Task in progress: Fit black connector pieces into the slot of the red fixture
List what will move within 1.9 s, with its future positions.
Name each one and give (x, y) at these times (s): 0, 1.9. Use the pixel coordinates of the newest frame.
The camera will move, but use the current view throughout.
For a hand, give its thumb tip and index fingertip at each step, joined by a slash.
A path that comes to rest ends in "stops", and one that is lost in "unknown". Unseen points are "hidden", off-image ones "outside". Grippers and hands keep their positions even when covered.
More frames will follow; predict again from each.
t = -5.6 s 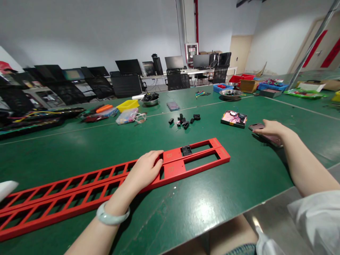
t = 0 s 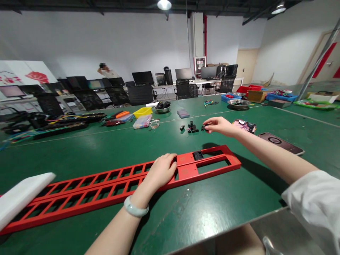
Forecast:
black connector piece: (203, 127) (206, 151)
right hand: (205, 128)/(203, 125) (256, 138)/(266, 130)

